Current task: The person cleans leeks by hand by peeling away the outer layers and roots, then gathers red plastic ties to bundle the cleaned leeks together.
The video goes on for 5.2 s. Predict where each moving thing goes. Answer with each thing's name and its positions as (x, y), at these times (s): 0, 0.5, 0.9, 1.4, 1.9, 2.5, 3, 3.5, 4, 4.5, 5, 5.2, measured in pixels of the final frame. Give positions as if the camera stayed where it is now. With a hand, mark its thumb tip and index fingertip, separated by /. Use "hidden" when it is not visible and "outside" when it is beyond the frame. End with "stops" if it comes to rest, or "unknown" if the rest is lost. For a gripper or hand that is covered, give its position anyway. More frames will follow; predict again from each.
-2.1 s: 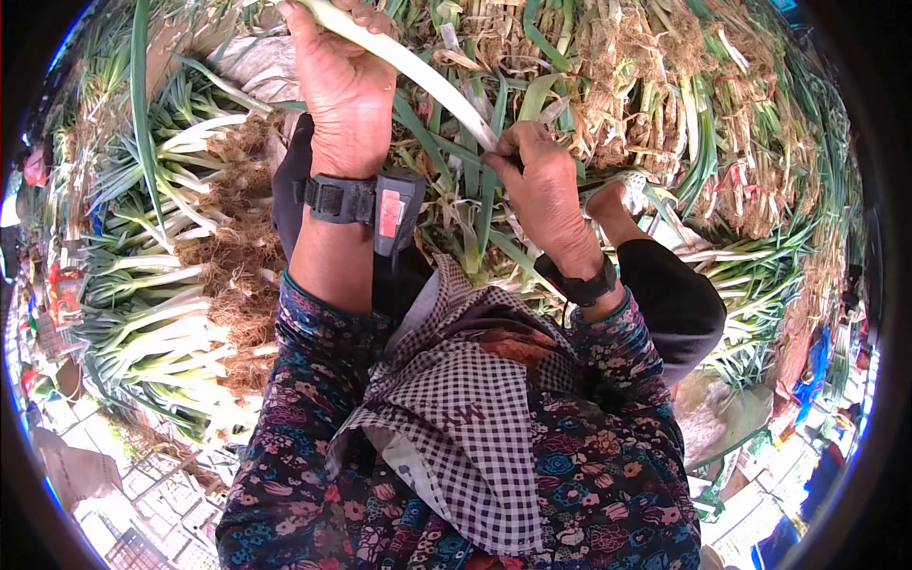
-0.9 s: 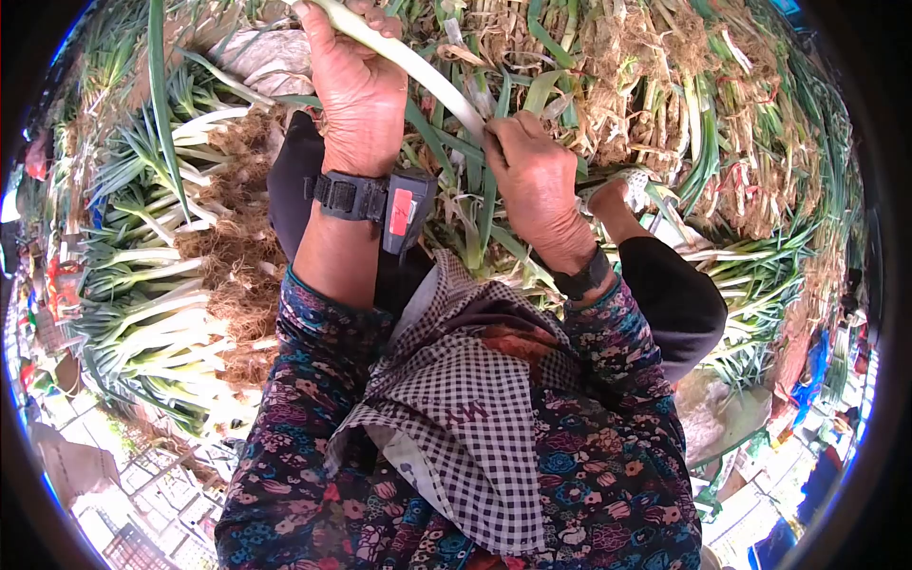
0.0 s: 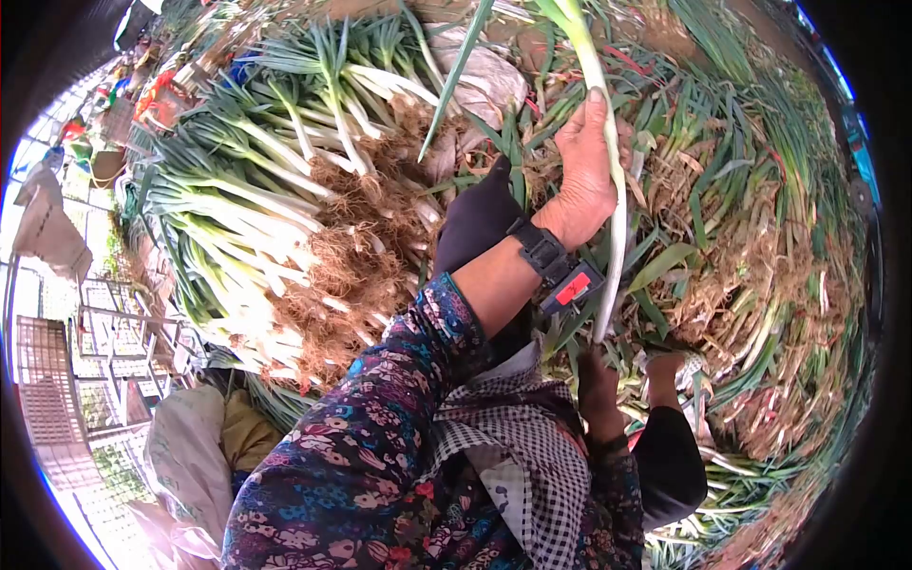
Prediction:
leek with a curved white stalk: (598, 97) (305, 45) (327, 80) (327, 80) (327, 80) (327, 80) (327, 80) (327, 80) hidden hidden hidden hidden
thick leek with fanned blue-green leaves: hidden hidden hidden hidden (605, 131) (605, 131) (623, 128) (650, 210) (694, 287) (727, 300) (702, 297) (711, 294)
left hand: (595, 90)/(611, 113) (298, 23)/outside (535, 73)/(540, 62) (570, 166)/(583, 133) (563, 243)/(563, 232) (576, 164)/(575, 156) (603, 172)/(589, 160) (618, 329)/(606, 313) (658, 275)/(660, 276) (726, 292)/(731, 278) (630, 308)/(619, 299) (698, 276)/(693, 261)
right hand: (586, 354)/(595, 340) (605, 373)/(612, 368) (578, 350)/(582, 345) (596, 331)/(594, 328) (594, 326)/(594, 324) (584, 333)/(584, 332) (589, 329)/(590, 329) (643, 304)/(633, 299) (654, 385)/(650, 387) (649, 398)/(654, 395) (651, 370)/(647, 370) (643, 390)/(651, 390)

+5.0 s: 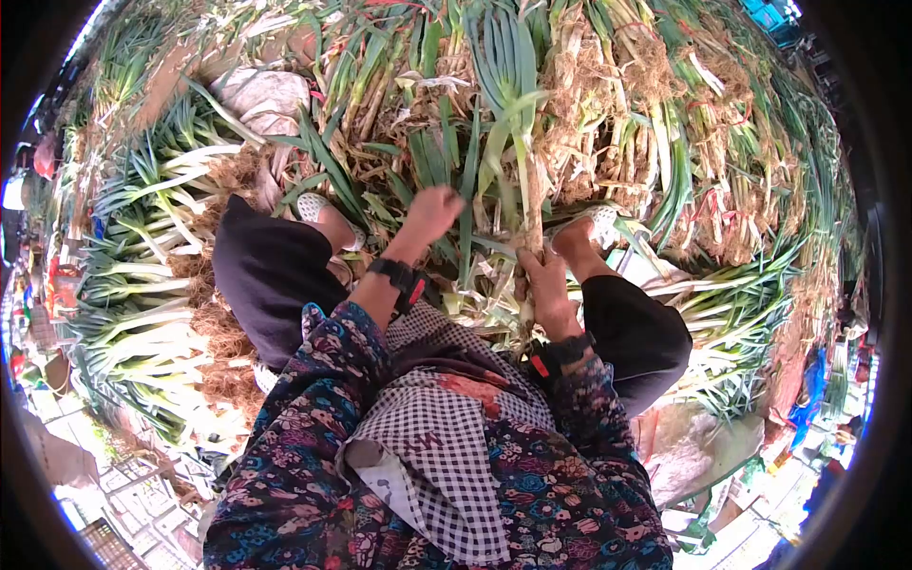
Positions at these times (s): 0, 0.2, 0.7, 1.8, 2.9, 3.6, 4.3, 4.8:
thick leek with fanned blue-green leaves: (523, 150) (523, 140) (502, 130) (492, 87) (375, 48) (386, 109) (323, 99) (298, 101)
left hand: (466, 208)/(456, 206) (499, 134)/(490, 124) (493, 123)/(486, 107) (448, 160)/(446, 131) outside (353, 59)/(376, 38) (271, 34)/(295, 35) (202, 52)/(223, 49)
right hand: (521, 252)/(519, 254) (519, 277)/(533, 271) (494, 297)/(501, 281) (535, 237)/(543, 218) (481, 307)/(462, 270) (398, 164)/(419, 143) (446, 284)/(445, 274) (516, 298)/(523, 295)

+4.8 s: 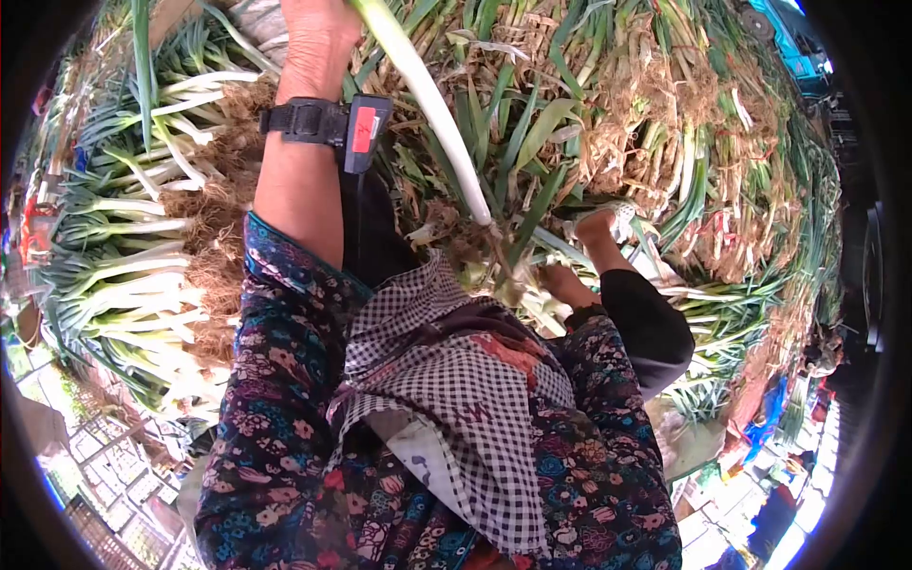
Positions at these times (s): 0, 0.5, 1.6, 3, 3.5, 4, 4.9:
thick leek with fanned blue-green leaves: (388, 28) (387, 31) (131, 101) hidden hidden hidden hidden
slender leek with light green leaves: hidden hidden hidden (538, 113) (626, 153) (618, 124) (603, 147)
left hand: outside outside (96, 68)/(85, 99) (520, 180)/(518, 191) (620, 189)/(621, 177) (639, 124)/(622, 80) (610, 133)/(600, 131)
right hand: (542, 279)/(547, 276) (466, 191)/(464, 179) (503, 248)/(506, 243) (541, 156)/(539, 167) (596, 244)/(605, 233) (591, 230)/(613, 212) (555, 260)/(558, 253)

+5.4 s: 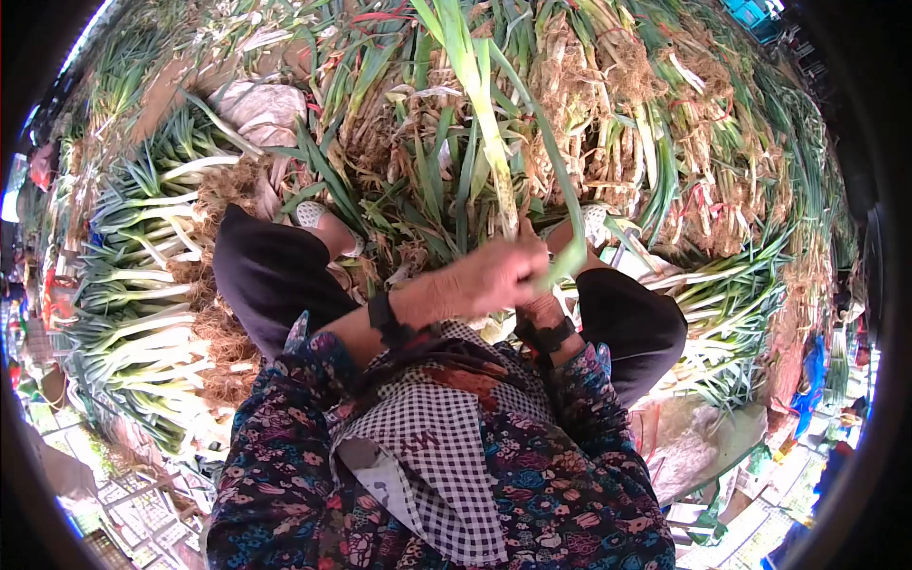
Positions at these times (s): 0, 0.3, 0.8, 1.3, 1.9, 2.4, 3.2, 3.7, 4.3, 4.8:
slender leek with light green leaves: (492, 140) (495, 135) (469, 129) (405, 130) (376, 125) (328, 110) (263, 130) (274, 113) (124, 180) (255, 107)
left hand: (539, 289)/(533, 280) (487, 154)/(476, 153) (567, 276)/(564, 273) (358, 60)/(388, 55) (314, 48)/(373, 34) (286, 51)/(322, 40) (217, 77)/(232, 72) (227, 84)/(242, 84) (82, 186)/(96, 164) (223, 65)/(230, 64)
right hand: (511, 237)/(501, 234) (505, 230)/(513, 225) (510, 230)/(517, 218) (475, 284)/(469, 266) (477, 287)/(467, 279) (378, 210)/(379, 190) (515, 304)/(516, 293) (409, 273)/(415, 264) (426, 264)/(426, 255) (381, 216)/(375, 194)

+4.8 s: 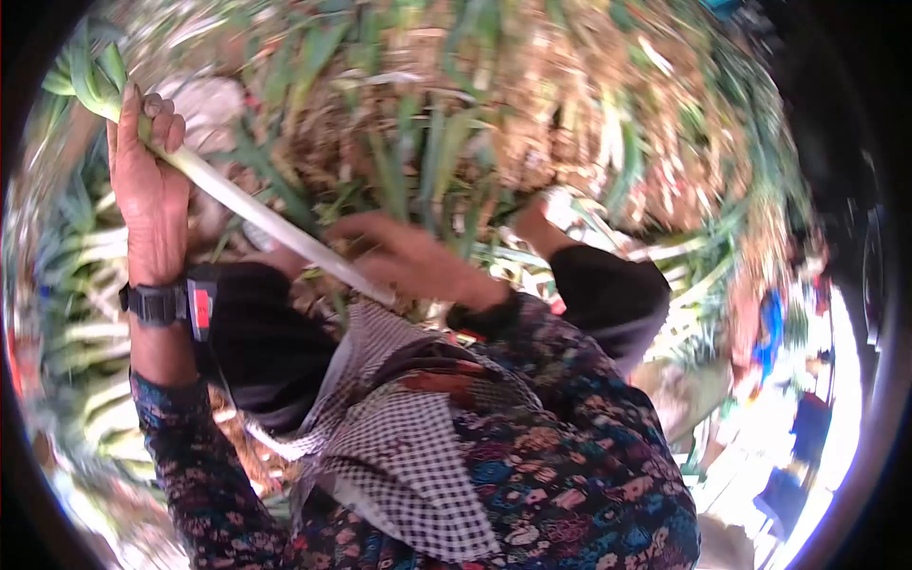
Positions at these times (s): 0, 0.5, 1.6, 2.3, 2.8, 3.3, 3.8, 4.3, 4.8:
slender leek with light green leaves: (178, 157) (752, 243) hidden hidden hidden (651, 253) stops
large leek with broad green leaves: hidden hidden (303, 111) (409, 155) (451, 126) (421, 69) (480, 133) (409, 123) (409, 136)
left hand: (130, 94)/(140, 89) (522, 173)/(517, 159) (305, 154)/(293, 163) (403, 173)/(405, 194) (453, 131)/(463, 122) (476, 65)/(477, 54) (460, 156)/(456, 151) (435, 121)/(413, 99) (426, 138)/(413, 121)
right hand: (359, 266)/(345, 234) (702, 273)/(707, 258) (487, 239)/(488, 233) (449, 241)/(457, 234) (501, 305)/(495, 277) (504, 277)/(514, 262) (529, 248)/(510, 248) (463, 280)/(473, 249) (450, 298)/(458, 277)

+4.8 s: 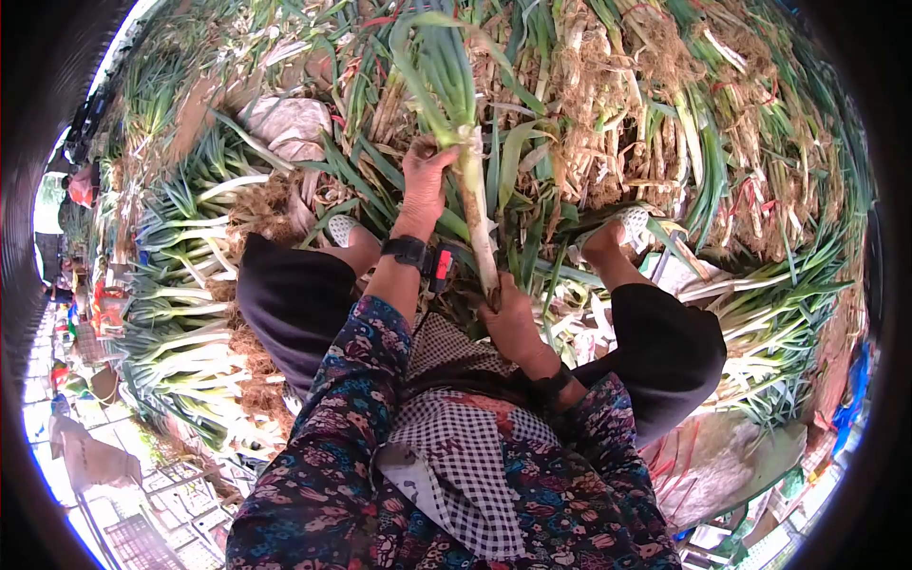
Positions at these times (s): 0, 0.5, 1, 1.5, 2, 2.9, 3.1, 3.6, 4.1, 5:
large leek with broad green leaves: (469, 150) (454, 133) (493, 120) (420, 117) (387, 93) (288, 130) (278, 138) (259, 126) (255, 112) hidden
left hand: (461, 150)/(450, 135) (447, 173)/(448, 159) (403, 204)/(395, 203) (361, 31)/(401, 27) (358, 78)/(405, 76) (274, 82)/(288, 82) (273, 87)/(278, 97) (260, 105)/(262, 112) (274, 125)/(278, 127) (204, 124)/(195, 126)
right hand: (483, 303)/(493, 284) (491, 269)/(498, 251) (526, 262)/(546, 237) (514, 317)/(525, 283) (482, 272)/(506, 224) (437, 265)/(428, 254) (482, 334)/(483, 322) (486, 229)/(489, 196) (422, 263)/(428, 246) (464, 293)/(467, 282)

